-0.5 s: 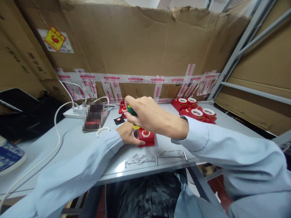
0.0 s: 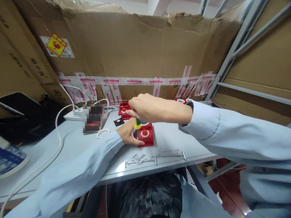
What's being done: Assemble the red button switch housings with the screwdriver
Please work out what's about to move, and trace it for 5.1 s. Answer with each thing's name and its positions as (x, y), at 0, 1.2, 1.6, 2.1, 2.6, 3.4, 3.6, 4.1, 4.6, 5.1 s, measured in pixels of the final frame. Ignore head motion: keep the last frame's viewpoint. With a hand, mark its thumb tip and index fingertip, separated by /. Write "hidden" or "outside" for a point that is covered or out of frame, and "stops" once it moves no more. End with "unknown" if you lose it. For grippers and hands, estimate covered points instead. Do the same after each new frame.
left hand: (143, 143)/(145, 117) (143, 142)/(144, 117) (143, 143)/(144, 118) (144, 142)/(146, 121) (143, 142)/(145, 120) (144, 142)/(145, 121) (144, 143)/(146, 121) (140, 130)/(141, 126) (142, 129)/(139, 122) (141, 135)/(141, 123)
right hand: (129, 112)/(136, 114) (141, 112)/(136, 112) (136, 109)/(135, 108) (129, 112)/(132, 109) (131, 115)/(133, 110) (134, 114)/(132, 112) (138, 125)/(126, 119) (129, 122)/(124, 107) (131, 120)/(133, 114) (136, 121)/(129, 113)

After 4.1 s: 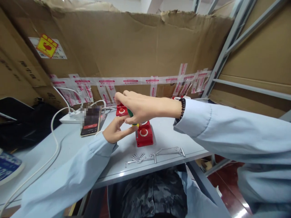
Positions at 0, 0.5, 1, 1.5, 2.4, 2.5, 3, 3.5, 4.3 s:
green and yellow screwdriver: (134, 119) (134, 118) (135, 118) (137, 118) (148, 89) (156, 88) (166, 99) (159, 113) (172, 114)
red housing cover with button: (144, 130) (144, 130) (144, 130) (144, 130) (144, 130) (144, 130) (144, 130) (147, 126) (157, 103)
white plastic ring: (143, 122) (143, 122) (143, 122) (143, 122) (143, 122) (143, 122) (143, 122) (145, 119) (155, 94)
left hand: (138, 128)/(139, 124) (140, 127)/(137, 121) (139, 134)/(139, 122) (136, 137)/(135, 137) (140, 144)/(140, 143) (142, 152)/(141, 150) (139, 131)/(139, 116) (144, 125)/(143, 115) (144, 116)/(139, 100)
right hand: (126, 121)/(121, 107) (128, 118)/(130, 112) (133, 120)/(126, 112) (133, 118)/(127, 107) (140, 85)/(143, 75) (150, 83)/(154, 75) (162, 96)/(163, 91) (150, 115)/(150, 113) (157, 107)/(163, 109)

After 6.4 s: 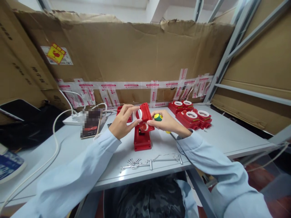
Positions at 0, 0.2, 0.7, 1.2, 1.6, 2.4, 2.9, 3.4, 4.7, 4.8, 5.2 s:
green and yellow screwdriver: (162, 122) (162, 124) (165, 135) (151, 127) (156, 119) (156, 118) (154, 121) (152, 123) (154, 120) (154, 121) (157, 119)
red housing cover with button: (145, 118) (144, 119) (145, 131) (140, 124) (144, 116) (143, 117) (141, 123) (139, 126) (141, 119) (141, 120) (144, 118)
white plastic ring: (139, 114) (138, 115) (136, 125) (131, 124) (137, 116) (137, 117) (133, 120) (131, 125) (99, 135) stops
left hand: (140, 119)/(140, 108) (139, 120)/(138, 109) (138, 134)/(140, 115) (134, 113)/(136, 127) (139, 127)/(140, 110) (139, 131)/(140, 115) (136, 121)/(136, 118) (133, 118)/(136, 122) (102, 137)/(103, 131) (101, 138)/(103, 130) (137, 133)/(138, 109)
right hand: (146, 123)/(151, 123) (146, 122)/(146, 117) (149, 123)/(148, 131) (146, 127)/(137, 117) (143, 130)/(144, 106) (143, 131)/(144, 107) (143, 131)/(140, 112) (145, 128)/(138, 114) (147, 124)/(142, 111) (147, 125)/(141, 110) (143, 129)/(144, 109)

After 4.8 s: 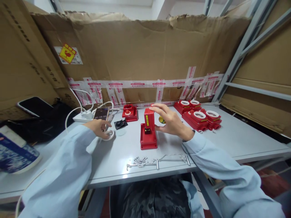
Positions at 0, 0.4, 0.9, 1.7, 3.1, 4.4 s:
green and yellow screwdriver: (162, 120) (165, 118) (162, 119) (163, 119) (192, 117) (170, 134)
red housing cover with button: (149, 119) (152, 117) (147, 128) (145, 114) (140, 109) (140, 109)
red housing base: (148, 137) (148, 137) (150, 140) (146, 120) (141, 114) (141, 114)
red switch housing with white ring: (195, 119) (195, 119) (195, 119) (195, 119) (182, 122) (138, 131)
left hand: (108, 136)/(110, 127) (145, 131)/(146, 107) (151, 134)/(147, 122) (144, 120)/(142, 110) (132, 126)/(132, 116) (139, 139)/(141, 122)
right hand: (154, 124)/(149, 109) (151, 128)/(152, 108) (155, 124)/(153, 119) (158, 121)/(155, 118) (184, 122)/(186, 112) (173, 139)/(172, 135)

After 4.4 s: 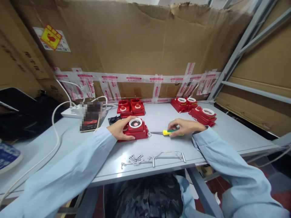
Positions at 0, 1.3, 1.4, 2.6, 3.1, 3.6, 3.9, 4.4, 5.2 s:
green and yellow screwdriver: (167, 132) (167, 132) (167, 132) (167, 128) (155, 122) (153, 122) (154, 123) (151, 123) (158, 135)
red switch housing with white ring: (134, 129) (134, 129) (134, 129) (133, 127) (133, 124) (134, 124) (134, 124) (124, 115) (127, 117)
metal pin with chain: (149, 134) (149, 134) (149, 134) (148, 133) (148, 128) (149, 128) (150, 128) (130, 134) (142, 139)
left hand: (134, 137)/(138, 119) (134, 137)/(138, 119) (134, 137)/(138, 119) (133, 135)/(136, 118) (134, 134)/(136, 114) (135, 133)/(137, 115) (135, 134)/(138, 115) (127, 123)/(126, 106) (130, 126)/(130, 110)
right hand: (170, 137)/(169, 133) (169, 135)/(168, 136) (169, 135)/(168, 136) (167, 134)/(165, 129) (147, 128)/(154, 130) (147, 129)/(153, 131) (148, 130)/(153, 132) (149, 130)/(150, 131) (164, 140)/(163, 138)

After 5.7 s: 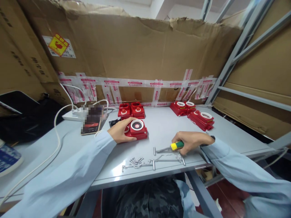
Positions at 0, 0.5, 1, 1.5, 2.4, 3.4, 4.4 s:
green and yellow screwdriver: (174, 146) (169, 131) (168, 114) (159, 117) (152, 116) stops
left hand: (136, 138)/(138, 122) (140, 143)/(142, 124) stops
right hand: (183, 154)/(182, 151) (171, 137)/(166, 129) (161, 112)/(166, 113) (152, 115)/(157, 116) (141, 111)/(148, 104) (147, 115)/(148, 113) (149, 112)/(144, 107)

